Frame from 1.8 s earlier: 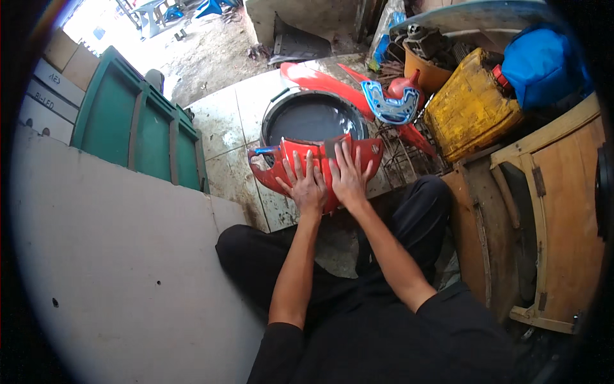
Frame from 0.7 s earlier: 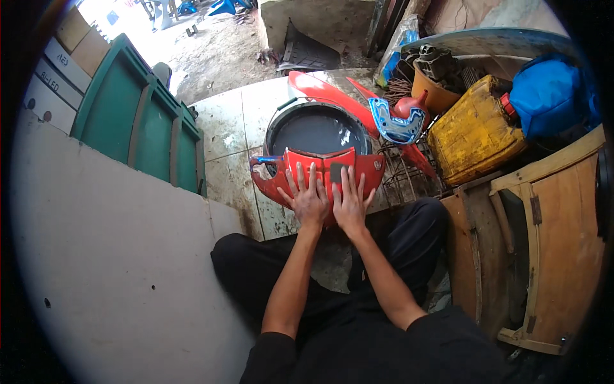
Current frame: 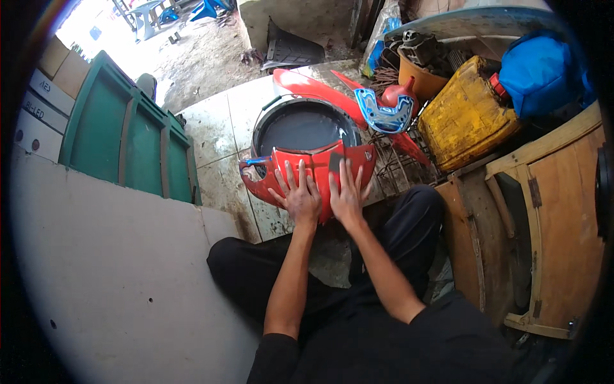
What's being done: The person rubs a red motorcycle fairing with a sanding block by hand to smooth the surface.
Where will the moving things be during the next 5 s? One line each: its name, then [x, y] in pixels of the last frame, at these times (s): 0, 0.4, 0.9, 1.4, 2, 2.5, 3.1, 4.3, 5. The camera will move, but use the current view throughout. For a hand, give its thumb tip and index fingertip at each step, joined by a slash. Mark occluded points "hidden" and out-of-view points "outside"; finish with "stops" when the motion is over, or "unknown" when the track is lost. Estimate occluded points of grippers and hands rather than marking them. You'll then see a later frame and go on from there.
dark grey sanding pad: [336, 162] [347, 156] [347, 180] [346, 184] [355, 158] [352, 166] [350, 175] [362, 158] [370, 155]
right hand: [331, 179]/[345, 162] [341, 169]/[350, 158] [338, 188]/[346, 174] [333, 197]/[348, 180] [347, 170]/[360, 157] unknown

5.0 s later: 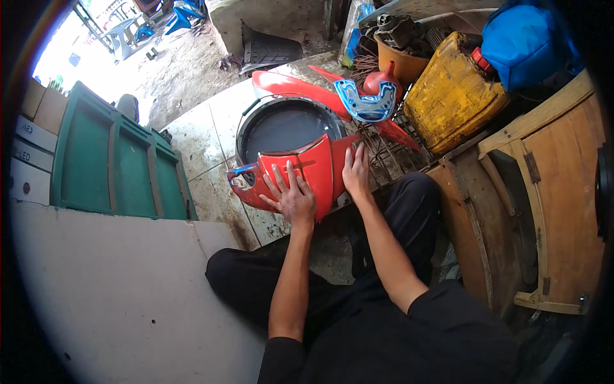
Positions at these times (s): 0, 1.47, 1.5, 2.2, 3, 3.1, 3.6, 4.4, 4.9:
dark grey sanding pad: [356, 147] hidden hidden hidden hidden [336, 140] [335, 158] hidden hidden
right hand: [346, 152]/[363, 144] [350, 148]/[365, 139] [348, 151]/[363, 142] [342, 145]/[350, 133] [337, 145]/[344, 133] [331, 155]/[339, 141] [329, 167]/[338, 151] [326, 157]/[335, 143] [323, 165]/[338, 151]

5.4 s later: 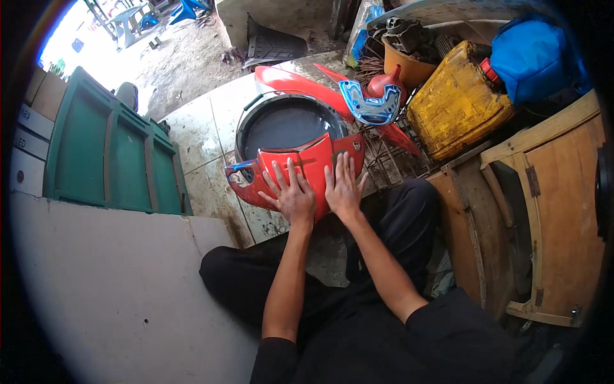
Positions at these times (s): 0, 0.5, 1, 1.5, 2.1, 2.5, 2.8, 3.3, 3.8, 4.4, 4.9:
dark grey sanding pad: hidden [345, 148] [344, 138] [344, 135] [348, 137] [350, 139] hidden hidden hidden hidden hidden
right hand: [330, 163]/[347, 150] [337, 158]/[353, 146] [336, 150]/[353, 139] [334, 148]/[352, 136] [326, 179]/[344, 162] [342, 151]/[358, 140] [336, 171]/[355, 159] [338, 165]/[356, 153] [346, 151]/[362, 143] [350, 158]/[365, 146] [341, 172]/[358, 161]

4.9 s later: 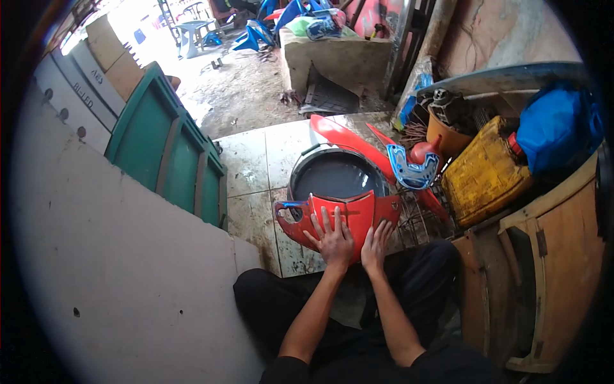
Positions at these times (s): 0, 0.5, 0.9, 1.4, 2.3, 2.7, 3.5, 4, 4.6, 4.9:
right hand: [377, 226]/[393, 218] [381, 218]/[397, 215] [386, 216]/[402, 215] [384, 208]/[402, 215] [380, 218]/[397, 213] [377, 218]/[392, 220] [394, 223]/[392, 229] [364, 241]/[382, 231] [367, 230]/[381, 215] [369, 216]/[381, 202]

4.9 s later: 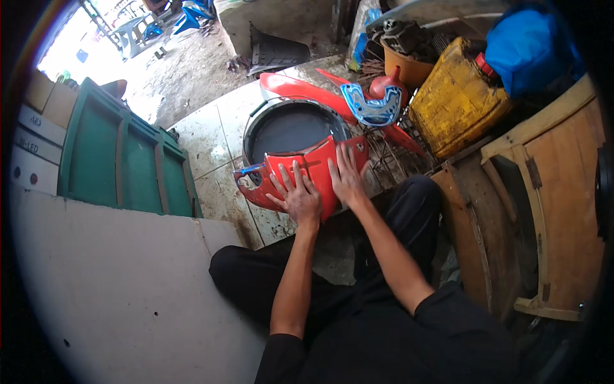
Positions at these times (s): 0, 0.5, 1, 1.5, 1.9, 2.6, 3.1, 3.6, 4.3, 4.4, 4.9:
right hand: [331, 165]/[342, 148] [333, 174]/[342, 157] [332, 176]/[341, 160] [336, 160]/[343, 146] [335, 167]/[343, 153] [333, 169]/[341, 156] [335, 170]/[345, 154] [337, 162]/[348, 146] [330, 177]/[342, 161] [332, 177]/[345, 161] [331, 173]/[346, 156]

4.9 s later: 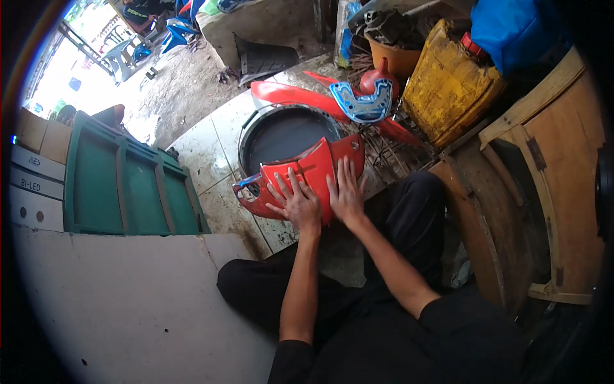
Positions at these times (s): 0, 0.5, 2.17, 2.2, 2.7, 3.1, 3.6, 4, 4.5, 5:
right hand: [327, 177]/[341, 158] [328, 165]/[340, 147] [356, 151]/[371, 140] [345, 158]/[360, 148] [331, 173]/[348, 157] [330, 174]/[339, 157] [327, 197]/[334, 174] [320, 173]/[326, 152] [316, 171]/[318, 151] [311, 165]/[315, 145]

